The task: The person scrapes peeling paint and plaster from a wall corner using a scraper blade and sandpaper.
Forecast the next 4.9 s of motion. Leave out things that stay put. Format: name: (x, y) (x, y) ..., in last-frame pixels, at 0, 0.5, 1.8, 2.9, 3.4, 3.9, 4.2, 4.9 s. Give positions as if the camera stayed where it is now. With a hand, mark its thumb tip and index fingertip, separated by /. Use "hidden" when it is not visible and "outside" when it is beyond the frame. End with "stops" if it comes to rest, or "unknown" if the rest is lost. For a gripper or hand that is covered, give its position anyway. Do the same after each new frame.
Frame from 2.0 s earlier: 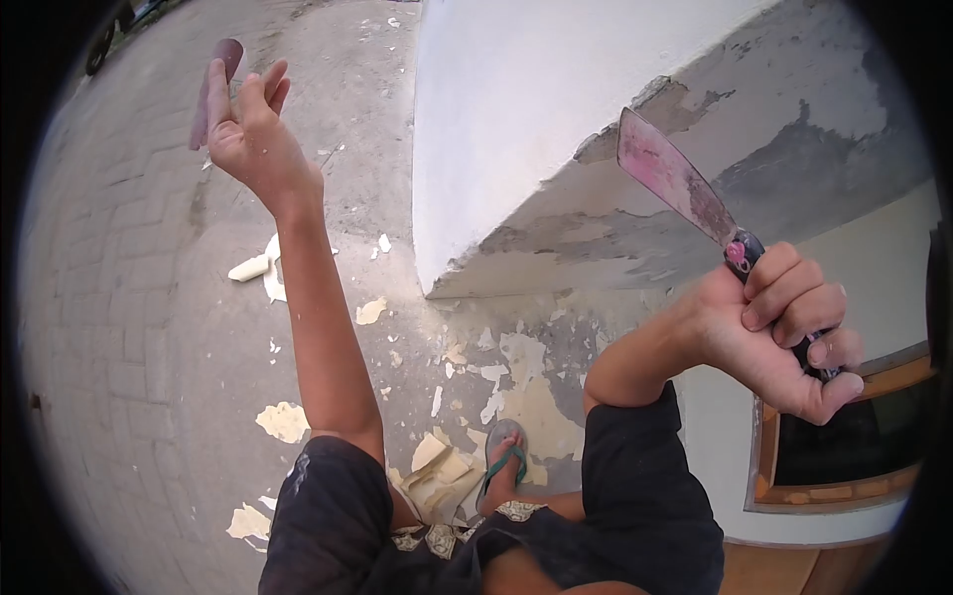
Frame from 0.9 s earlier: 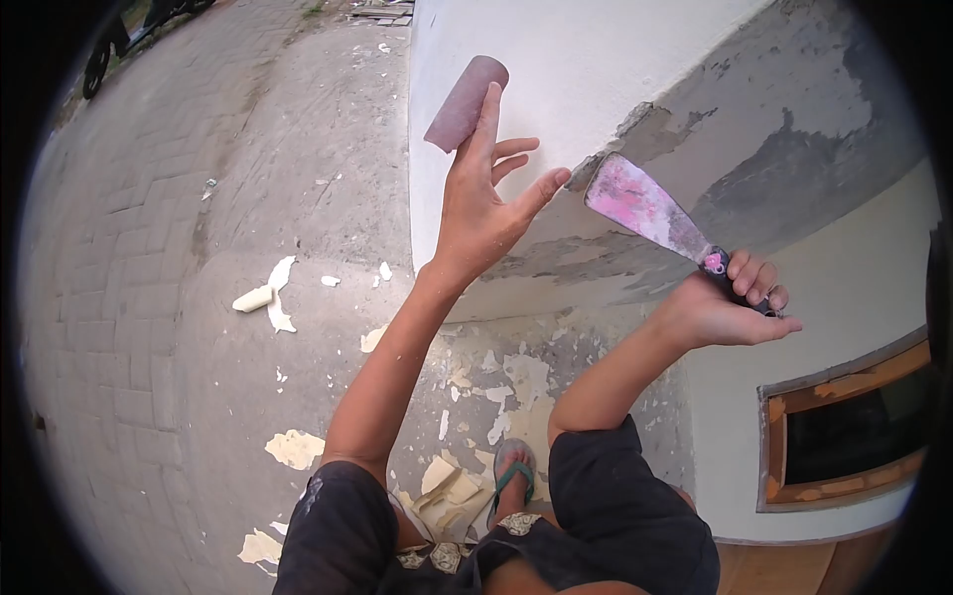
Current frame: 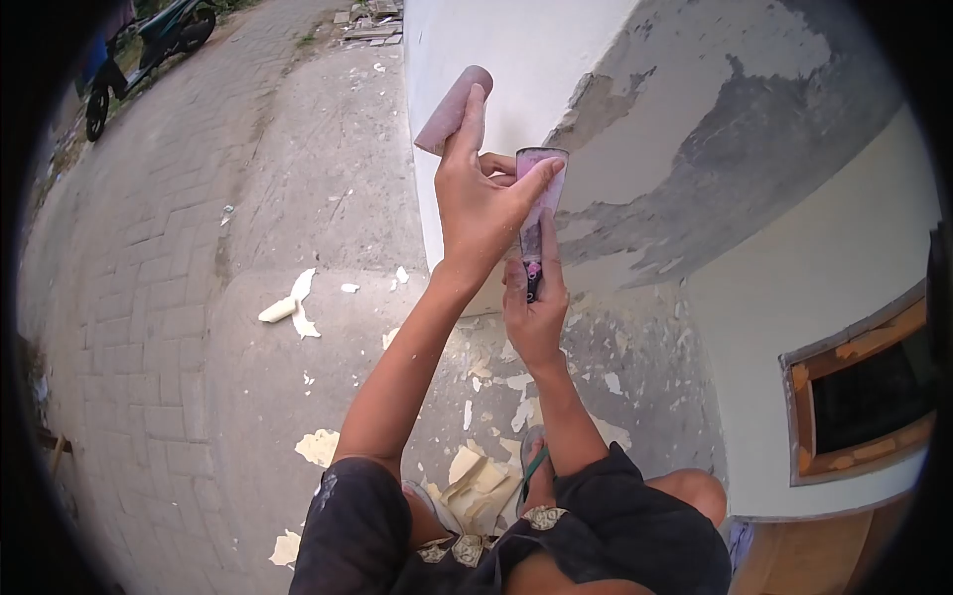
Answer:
pink-stained scraper with black handle: (536, 226) (565, 205) (554, 197) (567, 183) (548, 190) (525, 220) (525, 216) (515, 205)
rolled reddish sandpaper: (453, 110) (447, 124) (450, 130) (453, 127) (452, 125) (456, 132) (455, 132) (446, 130)
left hand: (562, 164)/(479, 99) (560, 179)/(467, 114) (562, 163)/(467, 118) (560, 169)/(469, 121) (555, 162)/(469, 117) (553, 169)/(474, 122) (537, 166)/(478, 125) (526, 170)/(468, 128)
right hand: (511, 260)/(538, 215) (555, 232)/(573, 194) (540, 228)/(556, 188) (553, 220)/(568, 178) (530, 229)/(549, 182) (515, 232)/(564, 201) (505, 221)/(519, 201) (494, 203)/(524, 180)

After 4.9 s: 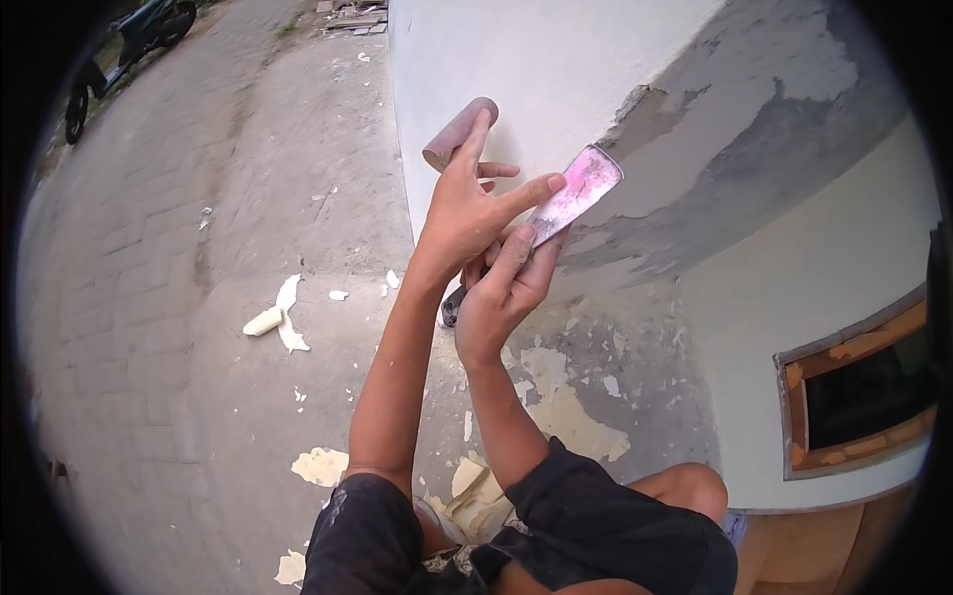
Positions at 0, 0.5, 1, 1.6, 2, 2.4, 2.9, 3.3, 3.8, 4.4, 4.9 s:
pink-stained scraper with black handle: (542, 225) (552, 244) (531, 224) (613, 243) (620, 234) (620, 226) (622, 229) (698, 171) (705, 154) (720, 136) (620, 294)
rolled reddish sandpaper: (460, 134) (466, 137) (457, 126) (438, 123) (467, 133) (492, 132) (480, 135) (486, 143) (487, 143) (482, 155) (535, 104)
left hand: (559, 187)/(482, 130) (549, 169)/(489, 131) (537, 152)/(486, 119) (523, 163)/(464, 113) (573, 153)/(489, 118) (574, 143)/(506, 117) (561, 164)/(484, 117) (609, 189)/(497, 126) (612, 204)/(500, 128) (565, 209)/(490, 126) (595, 273)/(568, 104)
right hand: (523, 227)/(550, 196) (574, 250)/(522, 253) (553, 225)/(506, 219) (638, 257)/(634, 206) (626, 234)/(657, 188) (622, 223)/(652, 176) (622, 230)/(658, 178) (697, 181)/(702, 180) (707, 169)/(719, 160) (709, 150)/(704, 129) (623, 306)/(637, 289)

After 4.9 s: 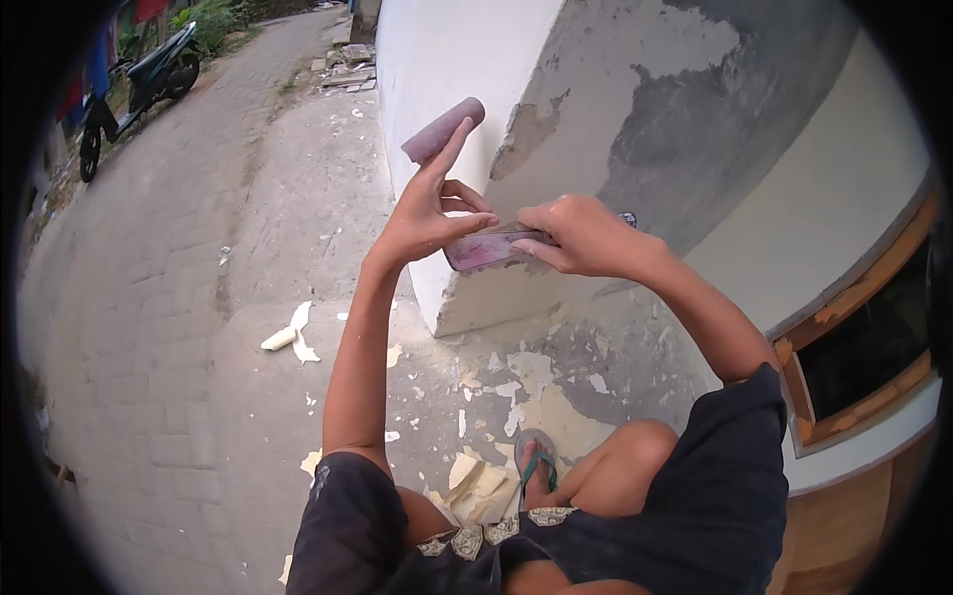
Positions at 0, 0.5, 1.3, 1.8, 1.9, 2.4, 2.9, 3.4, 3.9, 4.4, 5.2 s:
pink-stained scraper with black handle: (524, 242) (556, 215) (539, 186) (541, 166) (542, 169) (565, 111) (536, 198) (535, 175) (539, 169) (543, 164) (545, 160)
rolled reddish sandpaper: (442, 131) (411, 141) (417, 175) stops
left hand: (494, 224)/(467, 128) (473, 169)/(427, 136) (487, 216)/(427, 162) stops
right hand: (526, 249)/(539, 239) (538, 220)/(544, 166) (523, 177)/(535, 138) (525, 167)/(533, 132) (527, 158)/(534, 123) (543, 106)/(561, 97) (519, 191)/(532, 154) (519, 168)/(532, 131) (523, 164)/(533, 123) (526, 157)/(535, 118) (524, 148)/(534, 109)

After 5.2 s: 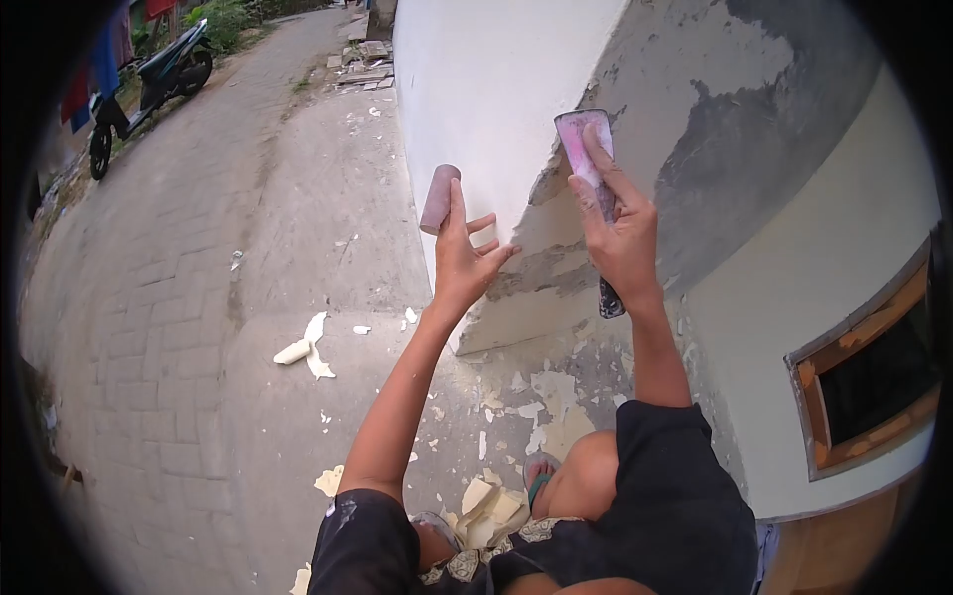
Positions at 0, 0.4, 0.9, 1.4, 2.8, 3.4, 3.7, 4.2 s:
pink-stained scraper with black handle: (597, 193) (606, 161) (631, 158) (592, 220) (601, 205) (594, 217) (596, 219) (594, 211)
right hand: (573, 177)/(585, 128) (580, 153)/(587, 109) (603, 143)/(610, 101) (575, 203)/(585, 168) (582, 178)/(592, 142) (575, 203)/(581, 169) (576, 204)/(584, 169) (575, 190)/(584, 155)

